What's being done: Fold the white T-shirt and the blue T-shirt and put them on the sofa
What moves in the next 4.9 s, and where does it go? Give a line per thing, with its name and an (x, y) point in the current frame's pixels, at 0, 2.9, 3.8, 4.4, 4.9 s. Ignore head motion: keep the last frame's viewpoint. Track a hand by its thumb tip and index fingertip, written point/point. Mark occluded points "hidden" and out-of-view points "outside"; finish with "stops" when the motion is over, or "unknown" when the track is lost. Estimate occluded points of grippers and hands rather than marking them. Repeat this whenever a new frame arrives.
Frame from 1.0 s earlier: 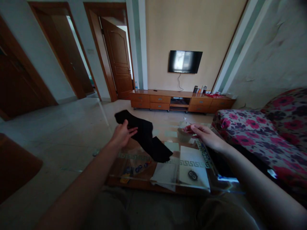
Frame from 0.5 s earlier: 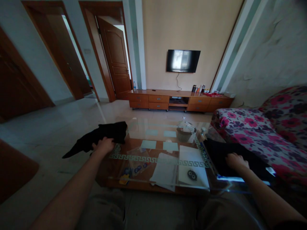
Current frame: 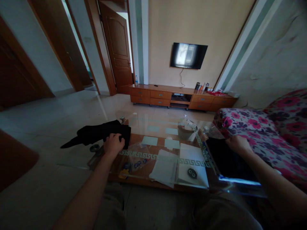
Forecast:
black garment: (228, 162) (191, 132) (90, 97) (92, 134) (89, 136)
light gray garment: (237, 181) (237, 181) (237, 181) (239, 163) (234, 143)
left hand: (123, 139)/(121, 137) (161, 139)/(163, 135) (96, 124)/(96, 121) (115, 136)/(115, 137) (122, 128)/(120, 128)

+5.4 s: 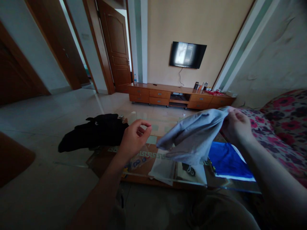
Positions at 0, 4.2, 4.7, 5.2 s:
blue T-shirt: (228, 160) (89, 130) (98, 128) (98, 128)
left hand: (151, 129)/(150, 128) (113, 134)/(105, 133) (123, 131)/(113, 126) (134, 135)/(131, 135)

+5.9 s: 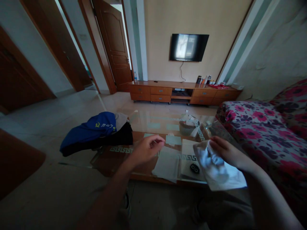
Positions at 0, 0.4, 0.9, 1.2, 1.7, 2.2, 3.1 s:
white T-shirt with dark print: (218, 167) (180, 171) (185, 153) (179, 153) (189, 176) (174, 167) (188, 165)
left hand: (163, 144)/(164, 144) (173, 149)/(171, 151) (138, 124)/(135, 126) (129, 123)/(127, 123) (182, 165)/(181, 158) (168, 158)/(170, 148) (154, 149)/(156, 152)
right hand: (209, 143)/(208, 147) (199, 137)/(191, 136) unknown

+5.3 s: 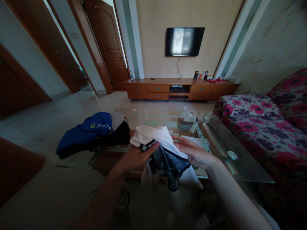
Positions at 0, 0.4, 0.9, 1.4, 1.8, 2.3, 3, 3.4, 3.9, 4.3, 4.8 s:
white T-shirt with dark print: (163, 158) (163, 157) (159, 155) (173, 155) (187, 161) (164, 164) (166, 162) (180, 158) (178, 155) (175, 157) (176, 164)
left hand: (156, 146)/(155, 142) (149, 135)/(148, 133) (147, 131)/(148, 129) (174, 173)/(178, 162) (178, 166)/(173, 136) (167, 147)/(167, 139) (166, 161)/(168, 154) (160, 162)/(161, 157) (143, 130)/(145, 129) (136, 128)/(140, 129) (131, 141)/(126, 137)
right hand: (177, 147)/(171, 140) (184, 135)/(181, 140) (178, 145)/(177, 140) (186, 131)/(183, 133) (197, 130)/(193, 129) (184, 138)/(185, 127) (181, 145)/(178, 150) (215, 127)/(208, 131) (224, 123)/(218, 129) (217, 127)/(212, 134) (218, 141)/(217, 140)

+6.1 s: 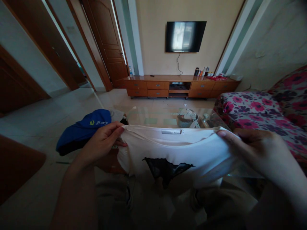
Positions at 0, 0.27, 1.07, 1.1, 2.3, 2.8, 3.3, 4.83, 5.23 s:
white T-shirt with dark print: (170, 160) (177, 167) (159, 157) (159, 156) (163, 162) (180, 194) (177, 198) (177, 145) (177, 150)
left hand: (127, 130)/(127, 131) (128, 144)/(129, 138) (109, 120)/(109, 117) (108, 120)/(108, 116) (91, 125)/(95, 120) (105, 147)/(104, 136) (48, 148)/(62, 132) (149, 112)/(147, 114) (151, 117)/(149, 119)
right hand: (222, 140)/(230, 147) (229, 144)/(249, 157) (225, 146)/(225, 142) (224, 145)/(224, 142) (253, 138)/(247, 130) (302, 150)/(294, 134) outside (211, 117)/(210, 115) (199, 123)/(199, 122)

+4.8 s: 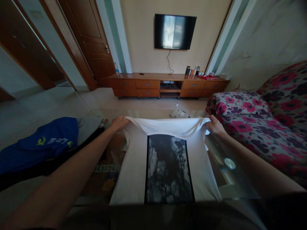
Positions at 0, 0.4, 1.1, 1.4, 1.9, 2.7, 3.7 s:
left hand: (131, 120)/(129, 123) (136, 125)/(133, 127) (142, 123)/(142, 124) (142, 122)/(140, 123) (153, 126)/(151, 121) (133, 135)/(133, 130) (119, 151)/(117, 148)
right hand: (208, 124)/(206, 122) (193, 129)/(193, 128) (186, 124)/(186, 126) (185, 122)/(186, 124) (172, 125)/(174, 121) (176, 135)/(179, 131) (173, 158)/(176, 148)

